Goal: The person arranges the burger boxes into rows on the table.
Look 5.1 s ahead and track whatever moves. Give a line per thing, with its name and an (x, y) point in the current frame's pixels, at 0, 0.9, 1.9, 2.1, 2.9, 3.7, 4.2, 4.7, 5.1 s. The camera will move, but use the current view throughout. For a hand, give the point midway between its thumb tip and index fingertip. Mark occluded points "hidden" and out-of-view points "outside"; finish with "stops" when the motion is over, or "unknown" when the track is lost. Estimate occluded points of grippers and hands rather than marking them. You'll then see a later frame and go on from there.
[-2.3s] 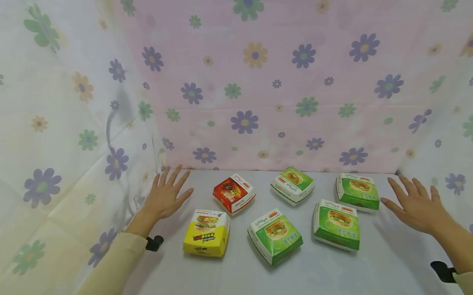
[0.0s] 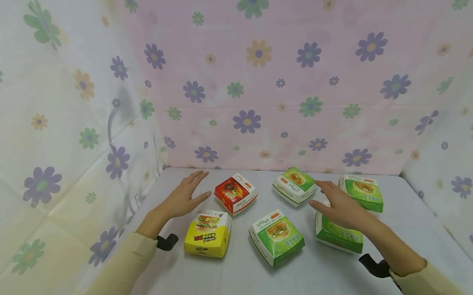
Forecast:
left hand: (205, 183) (209, 180) (214, 177) (216, 177) (219, 181) (221, 186) (222, 187) (221, 182) (215, 184)
right hand: (306, 192) (275, 191) (251, 189) (249, 190) (244, 191) stops

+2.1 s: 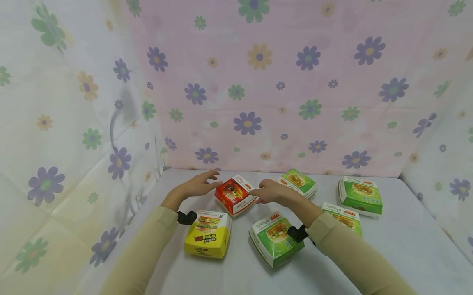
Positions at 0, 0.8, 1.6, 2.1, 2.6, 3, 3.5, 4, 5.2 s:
left hand: (217, 178) (219, 182) (222, 187) (222, 188) (222, 183) (215, 185) (221, 185) (218, 188) (219, 190)
right hand: (250, 191) (244, 192) (241, 194) (242, 194) (247, 192) (245, 193) (242, 199) (248, 192) (249, 190)

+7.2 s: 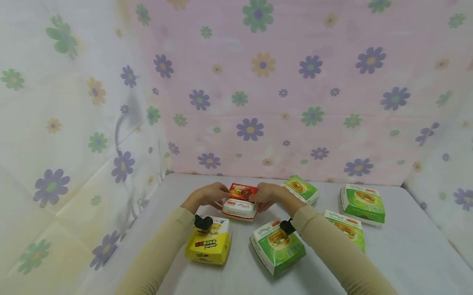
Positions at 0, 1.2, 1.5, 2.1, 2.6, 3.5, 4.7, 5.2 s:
red and white burger box: (241, 202) (237, 189) (233, 184) (229, 180) stops
left hand: (226, 195) (222, 183) (218, 178) (213, 174) (214, 176) (210, 174) (202, 216) (203, 222)
right hand: (247, 198) (241, 193) (239, 190) (234, 184) (234, 185) (235, 185) (221, 218) (219, 226)

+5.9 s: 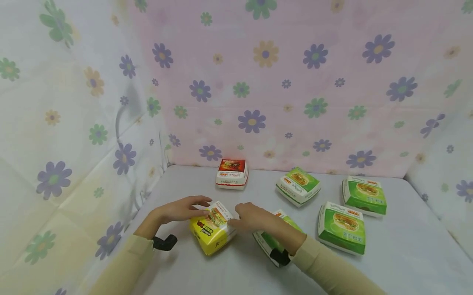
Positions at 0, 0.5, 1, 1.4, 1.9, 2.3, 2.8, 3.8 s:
yellow burger box: (213, 228) (215, 227) (218, 226) (219, 227) (217, 226) (217, 226) (221, 224) (221, 222)
right hand: (228, 221) (227, 223) (230, 223) (224, 210) (230, 220) (228, 217) (229, 221) (228, 222)

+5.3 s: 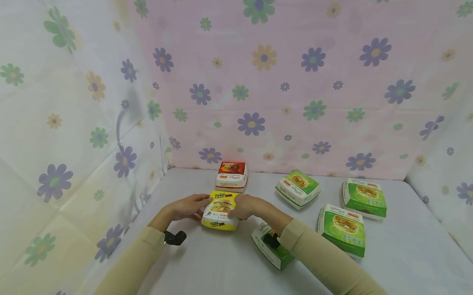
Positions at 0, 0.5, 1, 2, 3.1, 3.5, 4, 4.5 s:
left hand: (207, 199) (206, 200) (202, 196) (227, 190) (270, 174) (277, 173) (281, 179) (282, 184)
right hand: (227, 214) (227, 214) (234, 210) (280, 206) (313, 182) (308, 185) stops

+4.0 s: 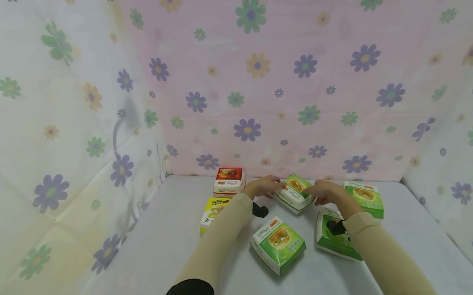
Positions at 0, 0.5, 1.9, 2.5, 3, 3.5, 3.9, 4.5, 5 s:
green and white burger box: (295, 193) (295, 193) (294, 192) (292, 190) (280, 184) (277, 183) stops
left hand: (279, 183) (279, 188) (278, 193) (277, 192) (266, 184) (261, 181) (261, 184) (259, 183) (256, 178)
right hand: (304, 190) (303, 190) (300, 194) (297, 192) (285, 187) (282, 185) (279, 185) (280, 185) (287, 190)

